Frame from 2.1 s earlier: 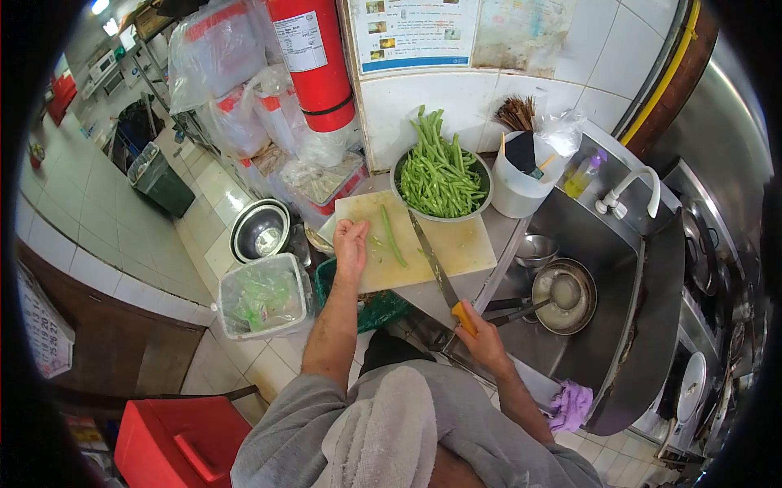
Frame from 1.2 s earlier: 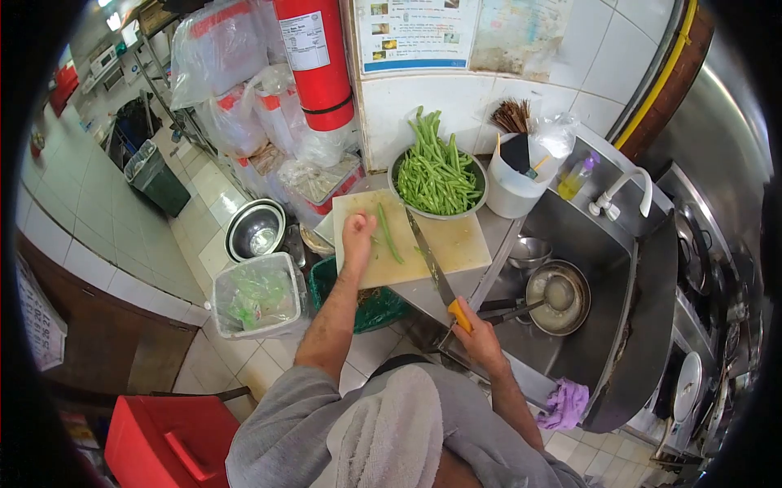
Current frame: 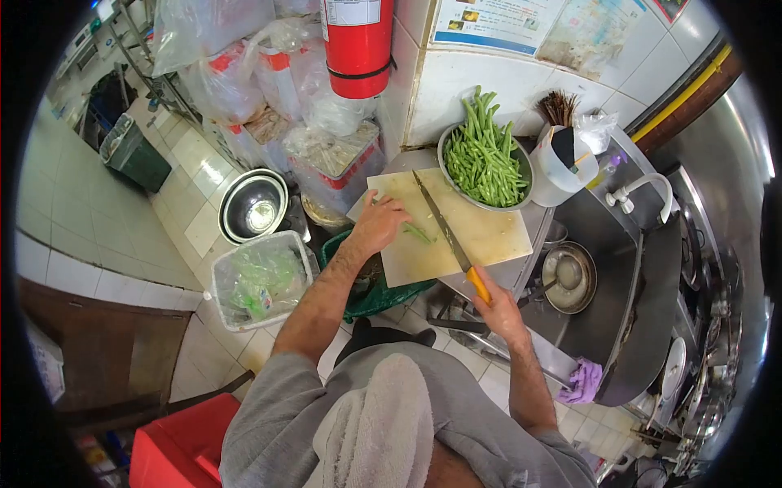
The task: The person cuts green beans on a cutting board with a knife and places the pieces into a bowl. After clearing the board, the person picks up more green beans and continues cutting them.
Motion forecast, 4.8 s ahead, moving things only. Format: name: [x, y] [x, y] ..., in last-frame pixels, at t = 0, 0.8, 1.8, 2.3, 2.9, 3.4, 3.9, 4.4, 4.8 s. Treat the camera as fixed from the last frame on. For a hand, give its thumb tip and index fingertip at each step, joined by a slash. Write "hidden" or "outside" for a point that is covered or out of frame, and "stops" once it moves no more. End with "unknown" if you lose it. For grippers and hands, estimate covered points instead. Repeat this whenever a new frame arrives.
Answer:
knife with orange handle: [453, 242] [446, 257] [446, 270] [439, 263] [443, 259] [436, 257] [446, 266] [441, 269] [428, 237]
left hand: [391, 220]/[404, 218] [405, 227]/[412, 224] [421, 239]/[423, 233] [420, 239]/[421, 233] [419, 232]/[420, 226] stops
right hand: [474, 297]/[479, 261] [467, 310]/[472, 275] [461, 328]/[467, 291] [451, 320]/[456, 285] [457, 316]/[463, 281] [450, 314]/[455, 278] [461, 322]/[468, 288] [454, 328]/[462, 291] [438, 291]/[445, 256]

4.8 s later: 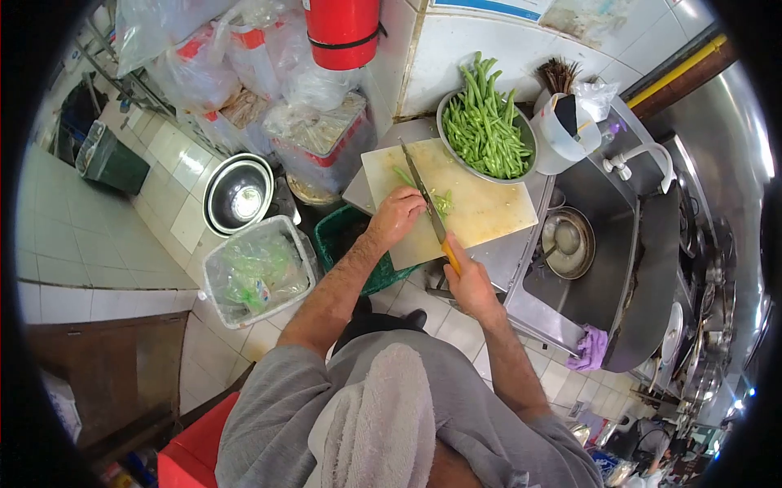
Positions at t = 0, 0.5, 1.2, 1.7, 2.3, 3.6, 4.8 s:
knife with orange handle: [434, 215] [453, 234] [432, 212] [442, 229] [440, 230] [434, 218] [441, 224]
left hand: [422, 207]/[422, 202] [418, 200]/[418, 194] [418, 201]/[419, 193] [417, 190]/[417, 183] [415, 190]/[415, 183] unknown
right hand: [449, 270]/[453, 234] [468, 291]/[476, 253] [447, 262]/[450, 227] [455, 289]/[463, 251] [454, 291]/[462, 253] [447, 277]/[454, 239] [456, 285]/[465, 245]

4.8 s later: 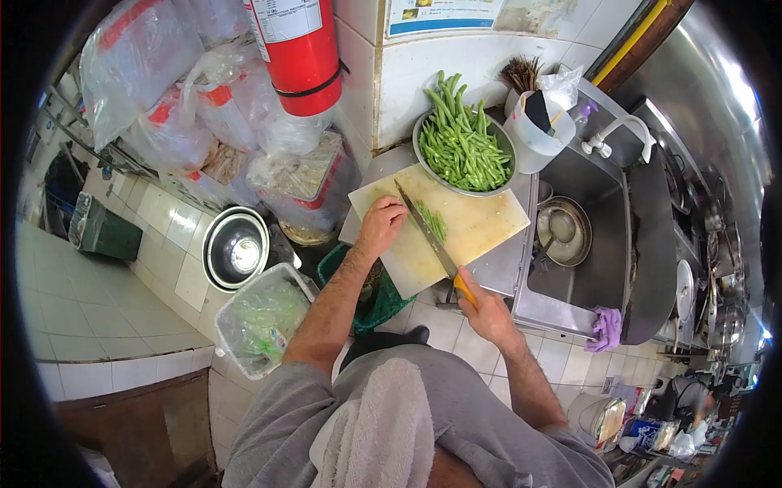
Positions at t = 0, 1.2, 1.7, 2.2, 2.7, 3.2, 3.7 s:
knife with orange handle: [437, 248] [450, 265] [480, 253] [462, 278] [517, 193] [523, 201] [529, 193]
pile of sliced green bean pieces: [430, 222] [430, 222] [430, 222] [441, 239] hidden hidden hidden
bunch of whole green beans: [447, 96] [447, 96] [447, 96] [447, 96] [447, 96] [453, 93] [467, 75]
left hand: [403, 214]/[405, 208] [403, 214]/[405, 208] [416, 214]/[408, 198] [429, 210]/[419, 193] [491, 123]/[481, 106] [482, 106]/[473, 103] [483, 68]/[474, 69]
right hand: [463, 302]/[464, 263] [476, 317]/[476, 279] [497, 304]/[501, 268] [477, 313]/[475, 275] [516, 244]/[532, 206] [521, 253]/[537, 219] [525, 245]/[541, 210]

